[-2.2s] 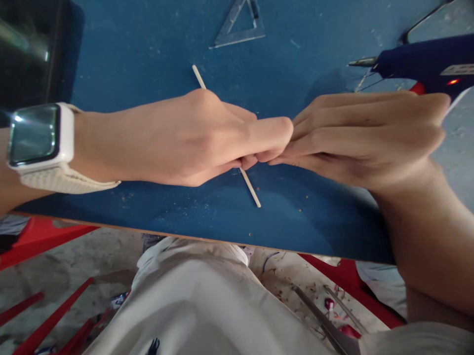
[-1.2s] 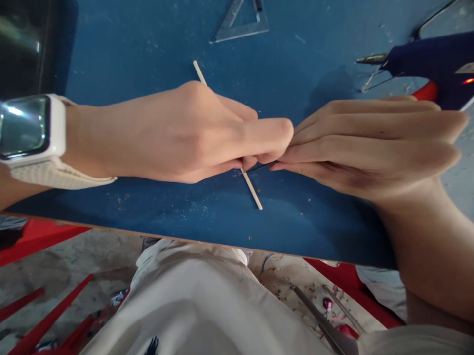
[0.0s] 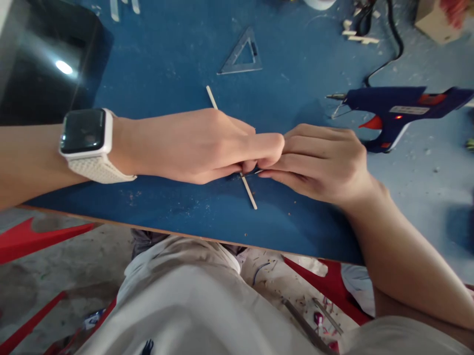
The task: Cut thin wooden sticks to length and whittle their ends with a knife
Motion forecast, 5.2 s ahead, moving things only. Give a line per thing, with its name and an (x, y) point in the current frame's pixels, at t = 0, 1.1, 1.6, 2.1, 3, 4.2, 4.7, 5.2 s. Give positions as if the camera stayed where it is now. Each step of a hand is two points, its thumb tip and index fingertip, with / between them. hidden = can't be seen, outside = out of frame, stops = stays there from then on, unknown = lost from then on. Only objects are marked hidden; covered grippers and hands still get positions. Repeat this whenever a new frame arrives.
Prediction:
left hand: (247, 159)/(248, 176) (254, 163)/(248, 175) (252, 156)/(252, 168) (252, 156)/(255, 168) (253, 155)/(253, 170) (253, 158)/(251, 170) (254, 152)/(253, 165) (259, 154)/(251, 169)
right hand: (259, 170)/(260, 172) (250, 169)/(253, 167) (251, 169)/(254, 168) (254, 163)/(260, 165) (251, 173)/(251, 165) (258, 168)/(254, 169) (252, 170)/(256, 173) (261, 168)/(264, 165)

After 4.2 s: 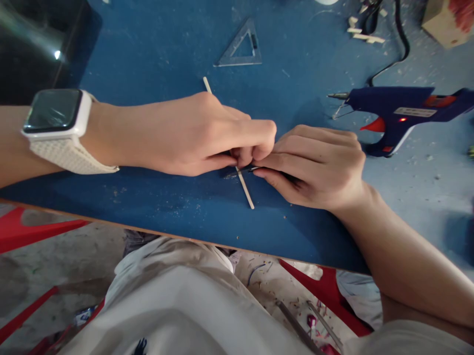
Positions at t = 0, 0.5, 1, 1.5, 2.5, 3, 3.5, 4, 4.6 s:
left hand: (246, 155)/(246, 169) (248, 149)/(248, 163) (252, 151)/(245, 167) (247, 149)/(247, 164) (247, 139)/(247, 162) (246, 147)/(247, 164) (244, 148)/(247, 164) (248, 145)/(251, 162) (248, 153)/(251, 171)
right hand: (253, 167)/(249, 167) (246, 169)/(250, 172) (256, 167)/(259, 164) (255, 170)/(258, 164) (262, 180)/(251, 166) (255, 168)/(258, 165) (261, 183)/(249, 167) (246, 172)/(255, 173) (262, 166)/(260, 166)

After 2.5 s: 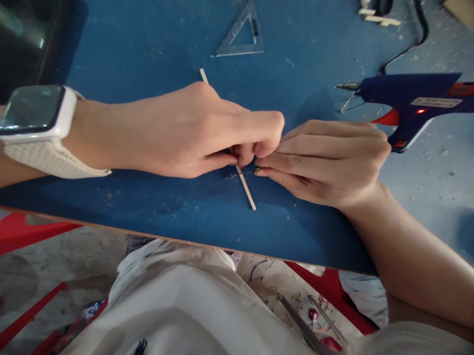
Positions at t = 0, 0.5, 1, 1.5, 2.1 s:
left hand: (249, 136)/(249, 160) (247, 145)/(248, 163) (245, 146)/(248, 162) (250, 143)/(253, 161) (249, 151)/(253, 169)
right hand: (264, 180)/(253, 165) (258, 167)/(261, 163) (264, 183)/(251, 166) (247, 171)/(257, 172) (264, 164)/(263, 164)

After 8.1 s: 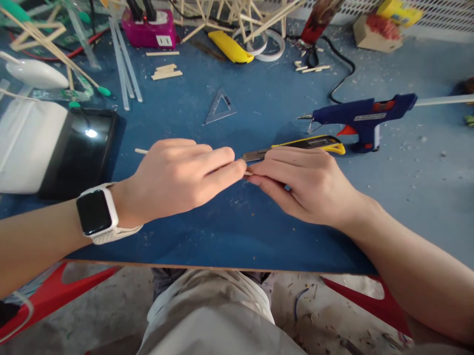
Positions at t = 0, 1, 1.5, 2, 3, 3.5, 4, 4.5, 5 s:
long thin wooden stick: (200, 164) (196, 170) (192, 163) (148, 114) (158, 99) (159, 111) (176, 100) (192, 85) (179, 81)
short wooden stick piece: hidden hidden hidden (271, 129) (279, 39) (272, 37) hidden hidden hidden
left hand: (231, 168)/(228, 173) (233, 166)/(229, 172) (231, 165)/(232, 169) (214, 135)/(207, 115) (215, 146)/(216, 122) (216, 147)/(218, 123) (216, 136)/(214, 109) (222, 149)/(223, 124) unknown
right hand: (251, 178)/(244, 182) (246, 168)/(238, 180) (242, 170)/(239, 182) (271, 130)/(260, 134) (271, 43)/(283, 31) (264, 46)/(276, 30) (208, 121)/(209, 111) (220, 90)/(225, 81) (209, 79)/(215, 62)

